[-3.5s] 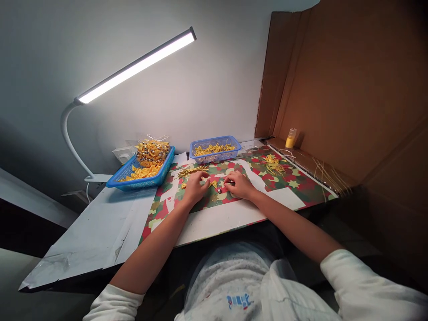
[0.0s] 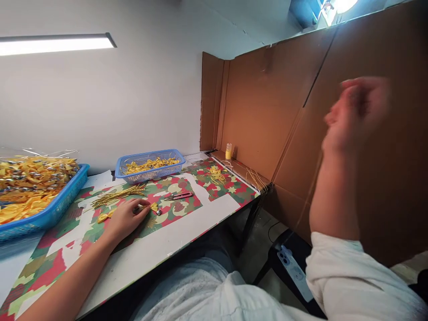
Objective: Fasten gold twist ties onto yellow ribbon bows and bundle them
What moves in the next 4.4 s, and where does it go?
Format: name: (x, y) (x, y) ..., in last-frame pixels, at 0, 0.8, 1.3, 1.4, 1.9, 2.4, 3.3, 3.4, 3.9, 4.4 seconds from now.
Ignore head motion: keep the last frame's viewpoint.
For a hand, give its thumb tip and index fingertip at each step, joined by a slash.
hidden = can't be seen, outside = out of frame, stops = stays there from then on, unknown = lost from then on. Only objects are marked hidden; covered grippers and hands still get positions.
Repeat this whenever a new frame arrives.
yellow ribbon bow: (154, 208) (154, 208) (159, 208) (158, 208) (154, 200) (153, 200) stops
yellow thread with needle: hidden (173, 186) (167, 195) (165, 197) (159, 197) (157, 199) (154, 196) stops
left hand: (151, 207)/(149, 209) (145, 206)/(147, 206) (153, 210)/(150, 211) (152, 211)/(149, 212) (152, 202)/(146, 200) (154, 206)/(148, 202) (146, 203)/(146, 194) stops

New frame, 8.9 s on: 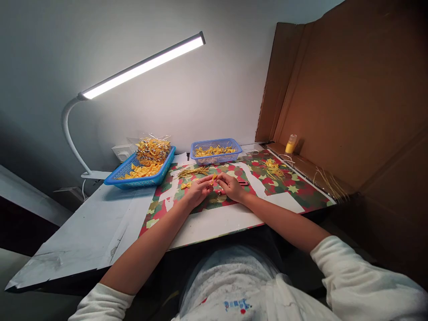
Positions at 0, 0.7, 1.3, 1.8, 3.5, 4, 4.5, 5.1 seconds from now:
yellow ribbon bow: (214, 178) (214, 177) (214, 178) (217, 177) (214, 190) (214, 185) (209, 188) (210, 190)
yellow thread with needle: (217, 177) (217, 177) (217, 178) (220, 177) (318, 119) (318, 113) (294, 128) (223, 178)
small silver bell: (220, 193) (220, 193) (220, 193) (220, 193) (220, 193) (220, 193) (220, 193) (216, 180)
left hand: (213, 183)/(213, 176) (213, 182)/(213, 174) (214, 182)/(213, 174) (217, 182)/(216, 175) (219, 193)/(221, 186) (213, 187)/(217, 182) (203, 185)/(212, 183) (218, 181)/(218, 185)

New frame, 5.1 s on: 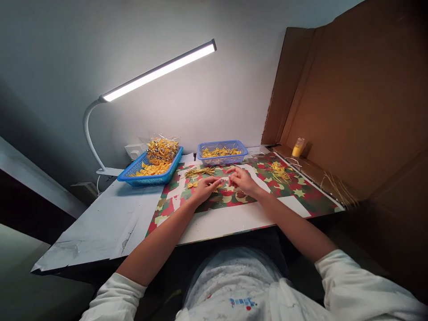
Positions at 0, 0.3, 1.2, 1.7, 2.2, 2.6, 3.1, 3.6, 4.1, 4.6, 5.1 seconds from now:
yellow ribbon bow: (215, 190) (215, 190) (215, 190) (215, 190) (215, 189) (214, 185) (210, 183) (201, 168) (193, 164) (203, 167) (218, 177)
yellow thread with needle: (229, 178) (226, 179) (225, 180) (224, 182) (231, 174) (290, 153) (258, 169) (262, 142) (252, 125) (232, 156) (222, 176)
small silver bell: (221, 180) (221, 179) (222, 180) (222, 181) (252, 161) (305, 126) (266, 205) hidden hidden hidden hidden
left hand: (223, 181)/(223, 185) (222, 179)/(223, 182) (223, 181)/(222, 183) (223, 180)/(220, 184) (216, 187)/(213, 188) (214, 186)/(211, 189) (212, 184)/(211, 181) (202, 170)/(200, 171) (194, 167)/(192, 167) (206, 169)/(202, 169) (221, 180)/(217, 178)
right hand: (228, 174)/(227, 172) (225, 179)/(225, 178) (222, 183)/(220, 180) (222, 185)/(216, 186) (231, 165)/(229, 168) (291, 89)/(281, 99) (255, 130)/(253, 136) (267, 93)/(263, 101) (251, 108)/(251, 115) (235, 142)/(234, 143) (222, 177)/(228, 183)

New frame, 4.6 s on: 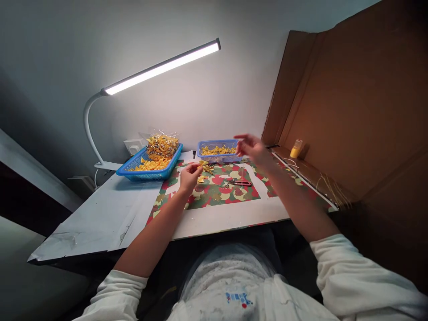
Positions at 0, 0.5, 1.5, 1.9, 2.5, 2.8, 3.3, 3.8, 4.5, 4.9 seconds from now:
yellow ribbon bow: (203, 164) (217, 174) (219, 178) stops
yellow thread with needle: (231, 154) (221, 174) (221, 176) (220, 175) (221, 175) (221, 175) (220, 175) (219, 176) (219, 177) (219, 179)
left hand: (205, 167)/(201, 167) (219, 178)/(216, 176) (218, 179)/(213, 182) (218, 175)/(212, 179) (219, 179)/(212, 179) (219, 179)/(212, 180) (219, 179)/(213, 180) (217, 179)/(213, 180) (214, 180)/(214, 182) (214, 180)/(215, 183)
right hand: (235, 140)/(234, 142) (221, 175)/(226, 181) (219, 174)/(224, 180) (221, 173)/(225, 179) (222, 178)/(226, 183) (221, 178)/(226, 183) (221, 178)/(225, 182) (217, 179)/(224, 185) (216, 179)/(221, 186) (215, 183)/(216, 186)

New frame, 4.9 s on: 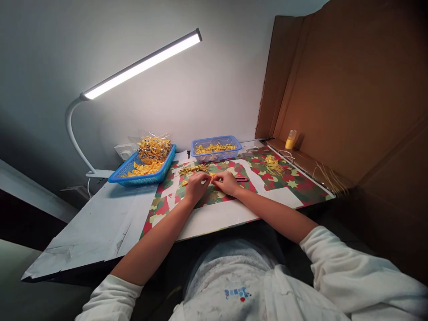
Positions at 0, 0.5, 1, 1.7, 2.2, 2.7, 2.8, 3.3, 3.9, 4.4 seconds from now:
yellow ribbon bow: (213, 177) (214, 180) (215, 183) (213, 178) (213, 179) (200, 180) (195, 179) (189, 172) (210, 178) (214, 180)
yellow thread with needle: (215, 177) (216, 180) (217, 182) (217, 177) (217, 176) (255, 159) (257, 161) (262, 158) (219, 169) (216, 178)
left hand: (210, 179)/(211, 181) (212, 183)/(214, 187) (210, 185)/(212, 188) (213, 179)/(212, 181) (212, 182)/(214, 185) (201, 179)/(204, 181) (196, 178)/(198, 179) (187, 175)/(190, 175) (211, 176)/(209, 178) (214, 177)/(212, 178)
right hand: (211, 181)/(213, 184) (215, 184)/(214, 187) (214, 186)/(214, 186) (214, 180)/(217, 180) (215, 177)/(216, 179) (291, 141)/(288, 144) (308, 145)/(305, 147) (324, 149)/(321, 149) (223, 163)/(227, 165) (214, 180)/(218, 178)

